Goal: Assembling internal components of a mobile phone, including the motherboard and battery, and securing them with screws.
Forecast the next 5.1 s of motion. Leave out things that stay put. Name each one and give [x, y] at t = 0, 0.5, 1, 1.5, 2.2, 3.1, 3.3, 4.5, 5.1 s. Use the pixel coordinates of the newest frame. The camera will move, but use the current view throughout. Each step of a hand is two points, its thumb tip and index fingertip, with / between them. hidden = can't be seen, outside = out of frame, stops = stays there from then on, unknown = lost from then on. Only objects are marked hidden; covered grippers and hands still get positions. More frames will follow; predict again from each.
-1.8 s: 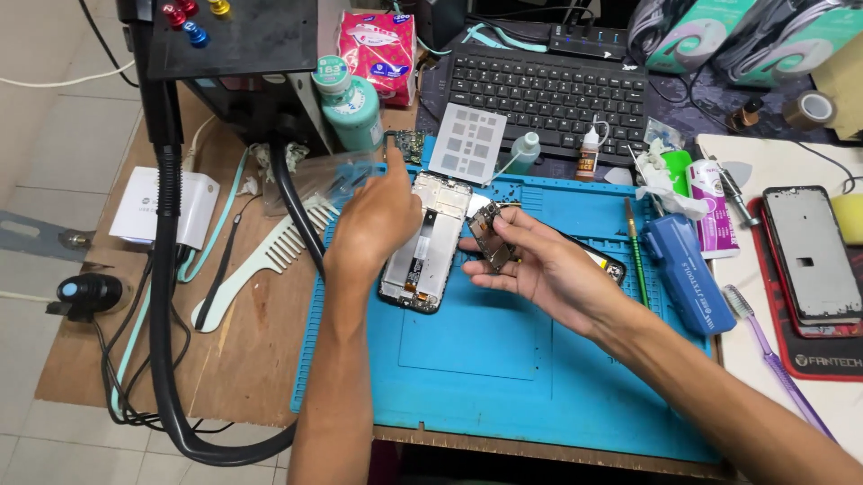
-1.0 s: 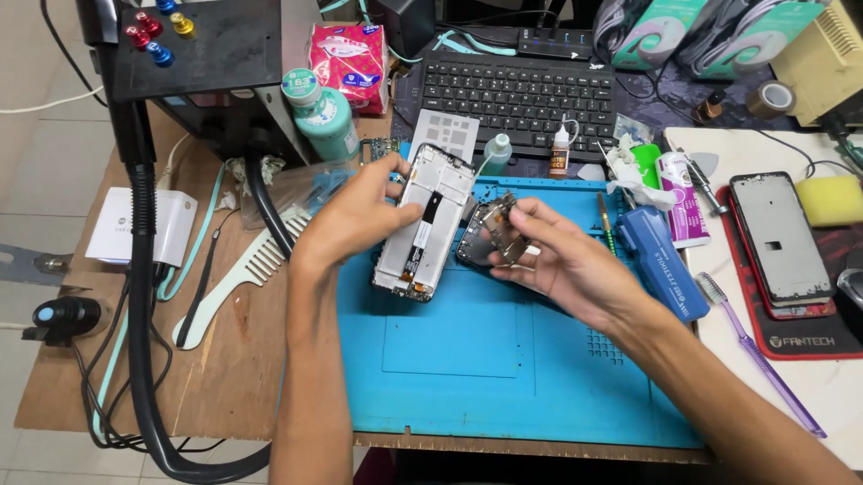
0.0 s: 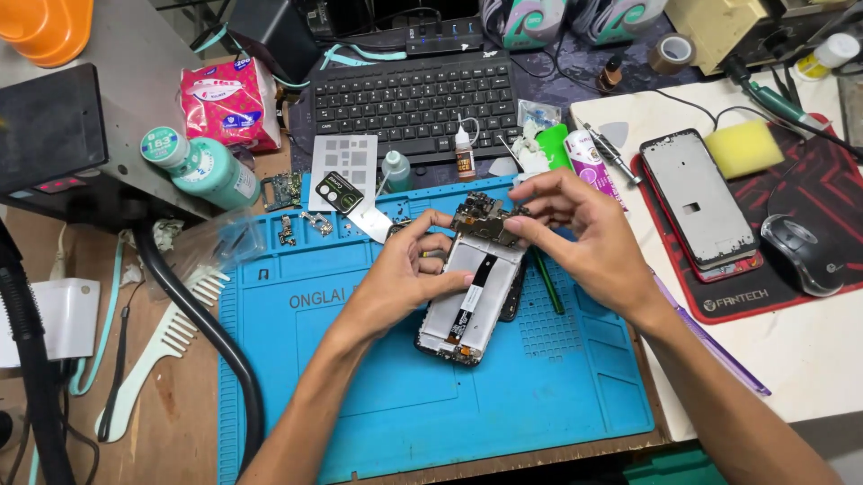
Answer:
phone chassis with screen: [472, 284] [474, 278] [481, 280] [477, 286] [480, 288] [336, 218] [329, 220] [405, 224] [415, 228]
phone motherboard: [488, 221] [483, 227] [487, 228] [481, 232] [482, 230] [309, 162] [303, 164] [390, 164] [405, 168]
white phone battery with yellow edges: hidden hidden hidden hidden hidden [446, 277] [446, 279] [524, 241] [508, 244]
left hand: [474, 283]/[466, 233] [479, 278]/[473, 227] [484, 273]/[477, 227] [462, 240]/[462, 251] [465, 237]/[466, 244] [302, 178]/[306, 175] [300, 175]/[304, 171] [391, 234]/[385, 182] [403, 238]/[398, 182]
right hand: [511, 225]/[513, 185] [508, 226]/[502, 199] [512, 226]/[514, 187] [504, 231]/[517, 195] [498, 233]/[493, 223] [446, 312]/[460, 247] [448, 316]/[463, 253] [492, 250]/[534, 234] [480, 277]/[497, 223]

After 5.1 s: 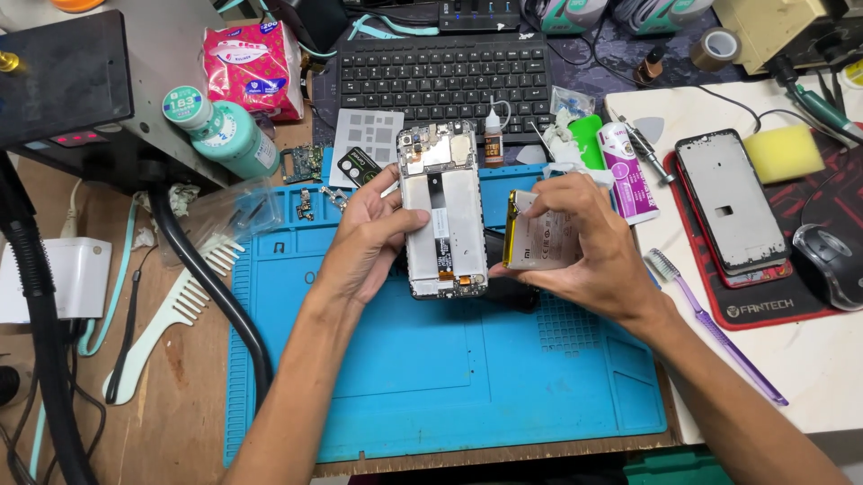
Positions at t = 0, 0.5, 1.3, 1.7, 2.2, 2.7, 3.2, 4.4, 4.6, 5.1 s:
phone chassis with screen: [444, 210] [443, 212] [446, 207] [471, 219] [483, 231] [484, 228] [488, 230] [476, 223] [480, 228] [483, 232]
phone motherboard: [437, 147] [439, 149] [433, 144] [463, 158] [477, 166] [479, 170] [486, 171] [470, 163] [478, 169] [480, 173]
white phone battery with yellow edges: [542, 233] [540, 240] [566, 212] [539, 202] [498, 229] [485, 246] [488, 247] [479, 239] [483, 244] [486, 249]
left hand: [431, 220]/[427, 161] [431, 220]/[428, 162] [442, 218]/[422, 154] [473, 259]/[440, 160] [484, 265]/[432, 176] [482, 252]/[465, 172] [488, 262]/[467, 177] [473, 228]/[457, 171] [478, 222]/[465, 173] [475, 215]/[471, 176]
right hand: [505, 266]/[531, 210] [506, 277]/[512, 219] [567, 184]/[542, 170] [563, 189]/[559, 169] [524, 222]/[536, 189] [505, 236]/[512, 195] [501, 230]/[494, 211] [550, 182]/[542, 157] [502, 230]/[492, 206] [506, 230]/[500, 210]

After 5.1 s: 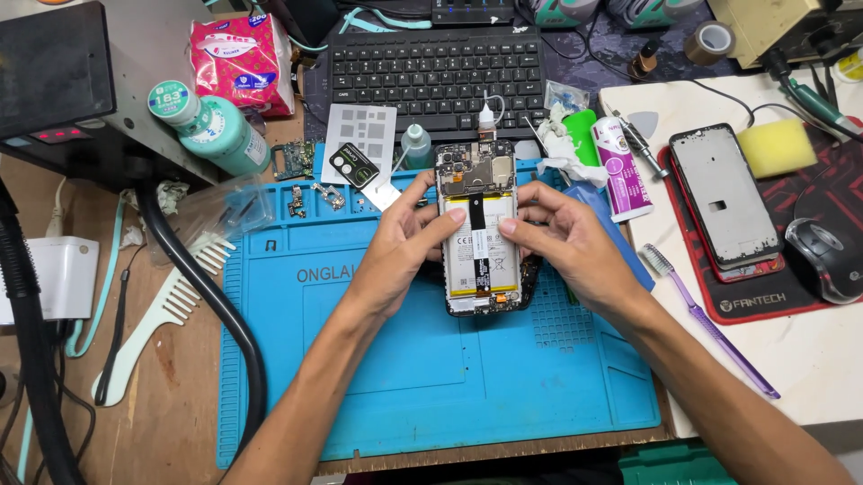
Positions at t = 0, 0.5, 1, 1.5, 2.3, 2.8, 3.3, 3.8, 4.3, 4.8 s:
phone chassis with screen: [479, 228] [479, 229] [475, 235] [481, 232] [468, 218] [453, 227] [465, 244] [457, 247] [458, 251] [457, 254]
phone motherboard: [475, 168] [475, 169] [473, 175] [475, 170] [525, 249] [472, 285] [473, 303] [459, 306] [458, 310] [450, 315]
white phone battery with yellow edges: [481, 245] [481, 247] [476, 253] [482, 247] [453, 210] [449, 211] [464, 227] [457, 231] [458, 237] [458, 243]
small black speaker cover: [530, 268] [530, 268] [530, 268] [530, 268] [530, 268] [530, 268] [527, 272] [525, 268] [514, 233] [491, 233]
left hand: [470, 210]/[466, 171] [465, 212]/[464, 178] [456, 222]/[463, 175] [463, 224]/[467, 174] [420, 180]/[416, 163] [450, 200]/[442, 176] [466, 216]/[423, 135] [453, 215]/[457, 177] [468, 219]/[483, 215] [474, 224]/[462, 247]
right hand: [501, 226]/[495, 205] [500, 227]/[495, 206] [498, 233]/[495, 214] [500, 228]/[496, 209] [503, 235]/[494, 205] [548, 256]/[537, 231] [544, 263]/[527, 256] [552, 268]/[532, 264] [539, 256]/[529, 231] [508, 221]/[495, 218]

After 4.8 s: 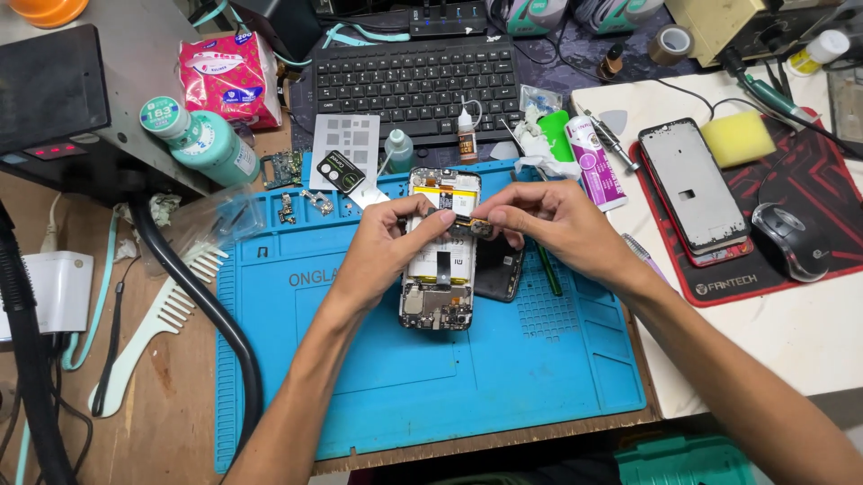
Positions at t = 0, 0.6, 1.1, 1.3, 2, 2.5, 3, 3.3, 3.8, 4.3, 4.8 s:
phone chassis with screen: [440, 249] [444, 256] [445, 258] [442, 259] [424, 243] [432, 246] [446, 255] [435, 248] [453, 261] [433, 242] [456, 262]
phone motherboard: [436, 307] [438, 313] [441, 317] [437, 317] [424, 299] [430, 303] [440, 312] [431, 305] [446, 318] [432, 301] [448, 320]
white phone battery with yellow edges: [441, 238] [447, 245] [446, 247] [444, 248] [425, 232] [434, 236] [448, 244] [436, 237] [456, 250] [433, 232] [457, 250]
small black speaker cover: [471, 226] [467, 236] [466, 237] [465, 235] [448, 216] [459, 223] [474, 233] [461, 224] [475, 240] [460, 216] [486, 228]
left hand: [455, 220]/[445, 242] [460, 222]/[453, 249] [459, 222]/[453, 248] [457, 222]/[449, 250] [437, 202]/[431, 227] [452, 209]/[444, 236] [460, 219]/[454, 245] [451, 214]/[444, 241] [467, 227]/[459, 252] [443, 205]/[440, 232] [466, 217]/[461, 245]
right hand: [487, 216]/[475, 214] [477, 241]/[480, 228] [480, 228]/[484, 231] [487, 226]/[490, 230] [496, 245]/[488, 243] [503, 219]/[493, 207] [502, 221]/[500, 217] [499, 234]/[495, 230] [487, 238]/[483, 229] [500, 231]/[503, 229] [490, 241]/[493, 214]

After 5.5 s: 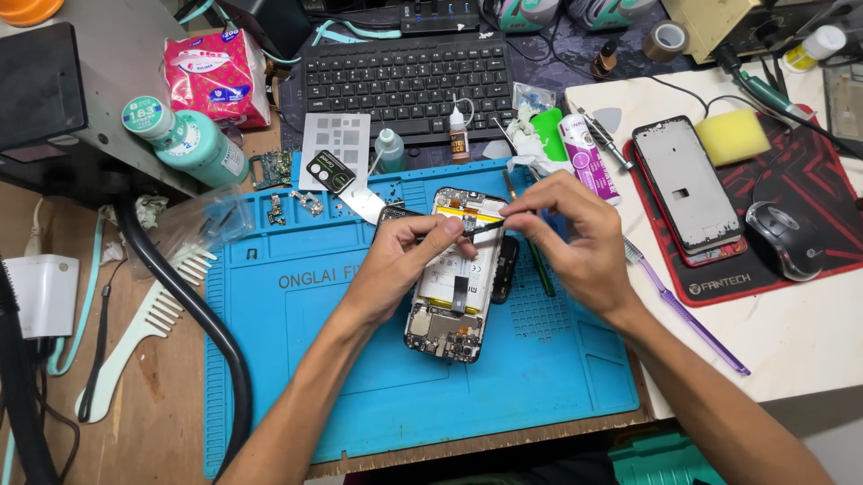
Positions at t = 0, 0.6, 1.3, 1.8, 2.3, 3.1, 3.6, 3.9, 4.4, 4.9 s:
phone chassis with screen: [456, 275] [450, 268] [461, 273] [463, 277] [464, 281] [465, 289] [466, 294] [468, 276] [465, 312] [485, 301]
phone motherboard: [445, 334] [440, 327] [451, 333] [447, 334] [453, 339] [455, 345] [455, 353] [449, 334] [457, 370] [490, 362]
white phone battery with yellow edges: [457, 263] [451, 258] [463, 264] [465, 267] [466, 273] [467, 280] [468, 286] [473, 265] [467, 302] [485, 290]
small black speaker cover: [483, 229] [478, 216] [474, 207] [478, 211] [476, 217] [475, 224] [475, 228] [488, 208] [476, 239] [481, 229]
left hand: [465, 225]/[473, 259] [466, 228]/[459, 255] [473, 245]/[459, 186] [472, 251]/[478, 190] [441, 218]/[465, 217] [458, 226]/[470, 252] [464, 226]/[483, 240] [479, 243]/[485, 231] [469, 235]/[465, 250] [480, 234]/[479, 238]
right hand: [507, 219]/[505, 211] [500, 226]/[495, 201] [496, 218]/[494, 193] [495, 223]/[489, 192] [494, 228]/[484, 206] [498, 226]/[489, 218] [489, 241]/[483, 234] [498, 219]/[494, 217] [477, 253]/[479, 248] [493, 236]/[488, 228]

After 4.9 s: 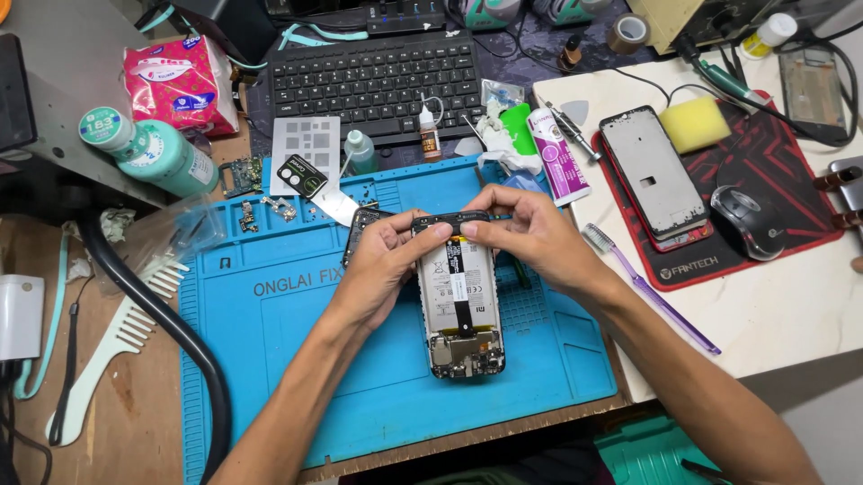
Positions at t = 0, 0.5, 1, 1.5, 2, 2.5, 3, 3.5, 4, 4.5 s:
phone chassis with screen: [460, 295] [481, 296] [445, 270] [396, 264] [419, 288] [436, 298] stops
phone motherboard: [467, 354] [485, 359] [459, 330] [411, 320] [426, 343] [441, 355] stops
white phone battery with yellow edges: [458, 284] [480, 282] [441, 254] [391, 248] [417, 273] [436, 284] stops
small black speaker cover: [452, 224] [479, 221] [429, 194] [378, 190] [413, 216] [436, 225] stops
black and silver precision screwdriver: [573, 132] [573, 130] [594, 100] [512, 171] [493, 219] [519, 188] [512, 190] [513, 192] [515, 191] [502, 214]
left hand: [450, 228]/[451, 233] [484, 227]/[475, 235] [425, 196]/[419, 202] [374, 196]/[370, 183] [401, 226]/[425, 225] [448, 254]/[456, 237] [451, 248]/[454, 239] [447, 243]/[455, 236] [450, 237]/[457, 234] [445, 232]/[457, 238]
right hand: [464, 230]/[459, 222] [578, 145]/[588, 131] [598, 113]/[605, 121] [517, 167]/[516, 153] [491, 218]/[486, 208] [533, 176]/[532, 167] [521, 178]/[525, 174] [522, 183]/[526, 173] [513, 191]/[512, 167] [506, 227]/[530, 215]

